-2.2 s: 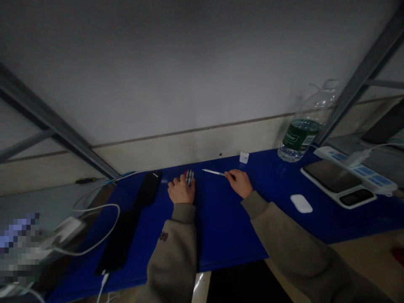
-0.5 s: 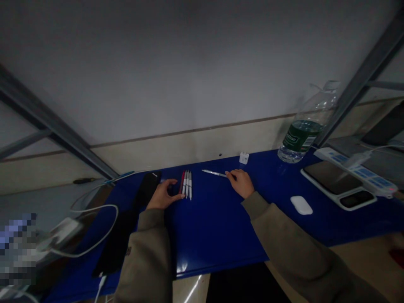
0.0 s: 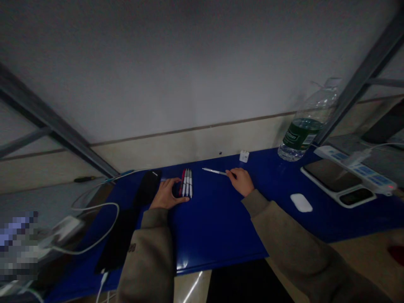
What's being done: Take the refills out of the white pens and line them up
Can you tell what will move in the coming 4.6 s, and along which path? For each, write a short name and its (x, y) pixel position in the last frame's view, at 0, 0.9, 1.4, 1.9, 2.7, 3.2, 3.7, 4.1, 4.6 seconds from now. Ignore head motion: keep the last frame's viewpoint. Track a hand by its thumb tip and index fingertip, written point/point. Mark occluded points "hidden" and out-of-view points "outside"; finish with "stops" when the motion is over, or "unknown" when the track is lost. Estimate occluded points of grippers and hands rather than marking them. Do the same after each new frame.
white pen: (215, 172) (215, 172) (215, 171) (215, 172) (211, 174) (212, 178) stops
left hand: (187, 199)/(182, 181) (188, 198)/(183, 182) (182, 186)/(181, 182) (174, 179)/(180, 180) (217, 181)/(223, 173) (217, 179)/(216, 178) (219, 185)/(220, 182) (219, 182)/(218, 183) (218, 181)/(218, 179)
right hand: (228, 171)/(231, 179) (227, 172)/(229, 179) (227, 172)/(230, 179) (228, 173)/(228, 173) (222, 182)/(221, 177) (225, 178)/(222, 178) (222, 184)/(219, 185) (221, 182)/(218, 181) (222, 179)/(220, 174)

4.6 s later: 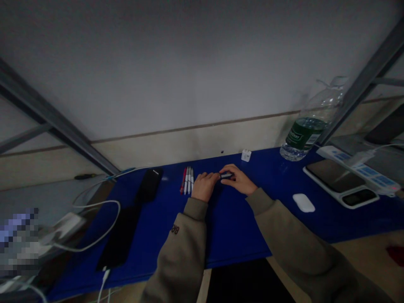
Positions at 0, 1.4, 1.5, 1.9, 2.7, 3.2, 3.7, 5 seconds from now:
white pen: (215, 178) (216, 182) (215, 182) (214, 184) (211, 187) hidden hidden hidden
small translucent pen end piece: (227, 175) (227, 178) (228, 177) (238, 169) (241, 166) (249, 164) stops
left hand: (220, 180)/(219, 178) (226, 182)/(218, 186) (226, 182)/(216, 188) (224, 179)/(215, 185) (224, 182)/(221, 184) (225, 183)/(225, 183) (217, 178)/(217, 176) (218, 177)/(218, 176)
right hand: (224, 178)/(222, 173) (228, 176)/(222, 175) (229, 175)/(222, 174) (237, 168)/(235, 167) (237, 167)/(237, 168) (223, 175)/(219, 180) (226, 173)/(221, 175) (231, 166)/(223, 173)

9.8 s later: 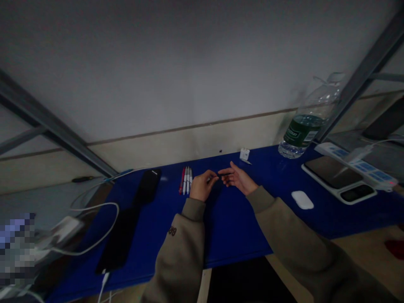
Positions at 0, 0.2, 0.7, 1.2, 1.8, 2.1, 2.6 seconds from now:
small translucent pen end piece: (247, 162) (247, 162) (247, 162) (247, 162) (247, 163) (241, 166) (232, 169)
left hand: (219, 177)/(217, 177) (220, 178)/(217, 177) (221, 181)/(220, 182) (225, 182)/(220, 183) (228, 182)/(221, 186) (228, 182)/(221, 187) (222, 179)/(216, 184)
right hand: (232, 163)/(220, 173) (231, 164)/(221, 173) (222, 173)/(218, 177) (224, 172)/(212, 176) (243, 165)/(247, 158) (244, 167)/(246, 163) (229, 168)/(228, 166)

